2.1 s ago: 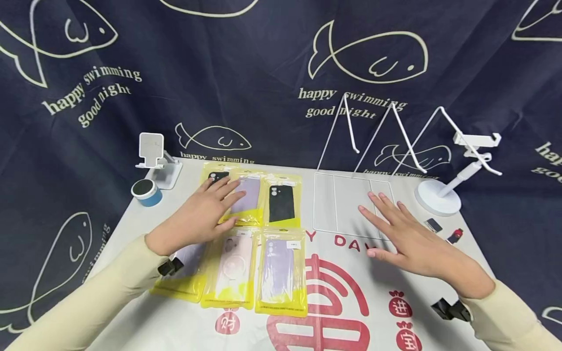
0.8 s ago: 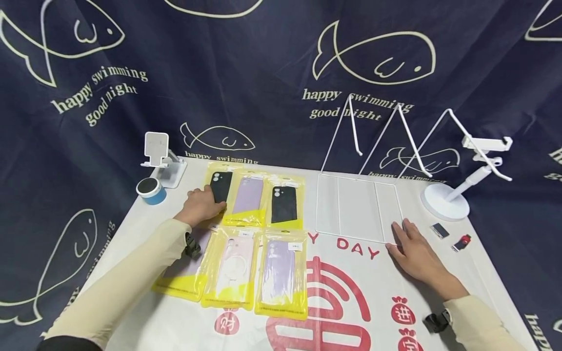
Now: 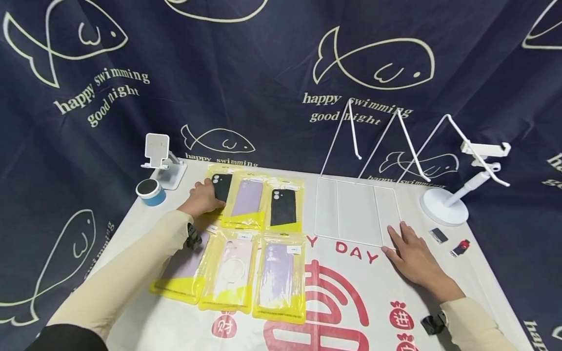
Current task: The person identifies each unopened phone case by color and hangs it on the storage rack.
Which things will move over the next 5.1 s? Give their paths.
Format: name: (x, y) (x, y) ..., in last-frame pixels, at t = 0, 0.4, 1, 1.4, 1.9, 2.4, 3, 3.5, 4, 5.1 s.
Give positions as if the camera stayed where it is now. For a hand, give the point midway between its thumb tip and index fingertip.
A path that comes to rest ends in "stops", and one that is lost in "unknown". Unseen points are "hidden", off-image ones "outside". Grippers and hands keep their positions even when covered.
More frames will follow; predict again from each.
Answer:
black phone case in yellow packet: (220, 190) (219, 188) (216, 185) (213, 176) (238, 164) (271, 166) (324, 181) (330, 194) (335, 198) (341, 195)
left hand: (221, 196) (221, 194) (214, 181) (212, 171) (234, 165) (263, 170) (314, 189) (318, 200) (327, 202) (334, 201)

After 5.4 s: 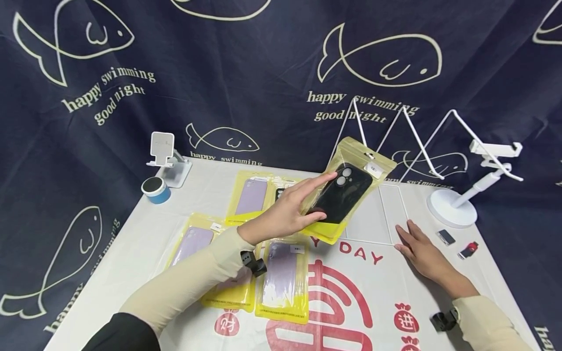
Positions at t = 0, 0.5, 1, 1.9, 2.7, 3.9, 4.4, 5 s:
black phone case in yellow packet: (343, 191) (339, 180) (340, 160) (343, 137) (341, 132) stops
purple phone case in yellow packet: (191, 250) (191, 250) (191, 250) (191, 250) (191, 250) (191, 259) (187, 261) (181, 270)
left hand: (337, 196) (335, 185) (336, 165) (338, 141) (259, 174) (210, 235) (208, 231) (197, 238)

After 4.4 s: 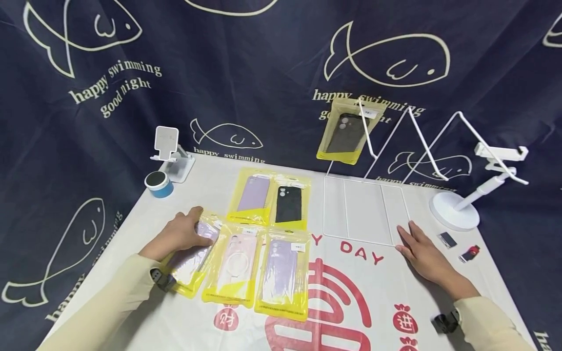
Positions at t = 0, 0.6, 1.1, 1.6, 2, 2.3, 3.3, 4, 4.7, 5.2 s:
purple phone case in yellow packet: (192, 253) (185, 263) (189, 245) (271, 218) (356, 227) (386, 224) (413, 213) (416, 207) (407, 191) (396, 165)
left hand: (210, 227) (199, 233) (205, 223) (280, 210) (364, 213) (393, 212) (425, 201) (425, 194) (418, 177) (409, 151)

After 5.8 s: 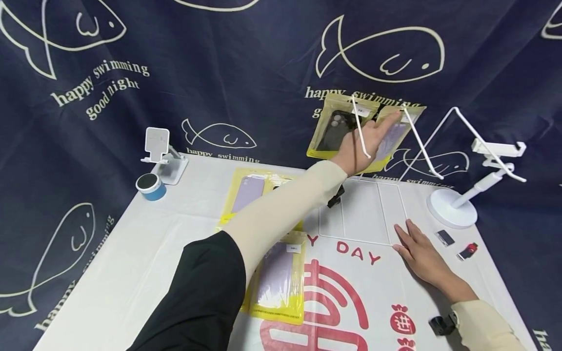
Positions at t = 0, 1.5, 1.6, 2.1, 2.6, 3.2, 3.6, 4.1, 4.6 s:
purple phone case in yellow packet: (248, 195) (248, 195) (248, 195) (247, 196) (247, 197) (243, 193) (238, 192) (237, 185) (263, 185)
left hand: (394, 125) (270, 186) (264, 186) (254, 183) (254, 178) (245, 172) (240, 171) (244, 159) (282, 168)

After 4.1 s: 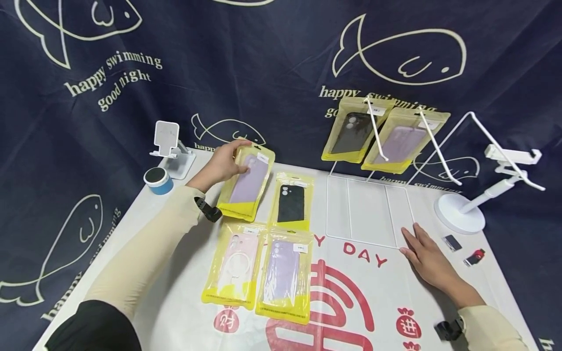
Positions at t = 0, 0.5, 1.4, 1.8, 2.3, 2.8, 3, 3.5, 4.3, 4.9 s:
purple phone case in yellow packet: (248, 182) (278, 184) (352, 196) (350, 187) (351, 181) (349, 164) (349, 160) (346, 150) (347, 137) (352, 135)
left hand: (254, 156) (296, 167) (369, 183) (369, 172) (367, 163) (363, 148) (365, 143) (362, 131) (362, 118) (320, 144)

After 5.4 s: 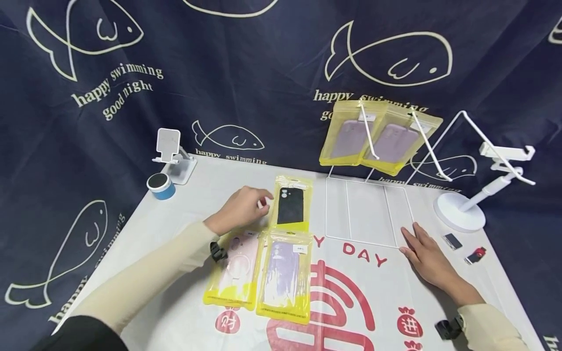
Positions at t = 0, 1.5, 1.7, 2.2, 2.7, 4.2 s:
pink phone case in yellow packet: (238, 266) (235, 264) (232, 260) (231, 266) (232, 278) (279, 222)
left hand: (275, 202) (251, 246) (247, 248) (242, 242) (240, 244) (293, 204)

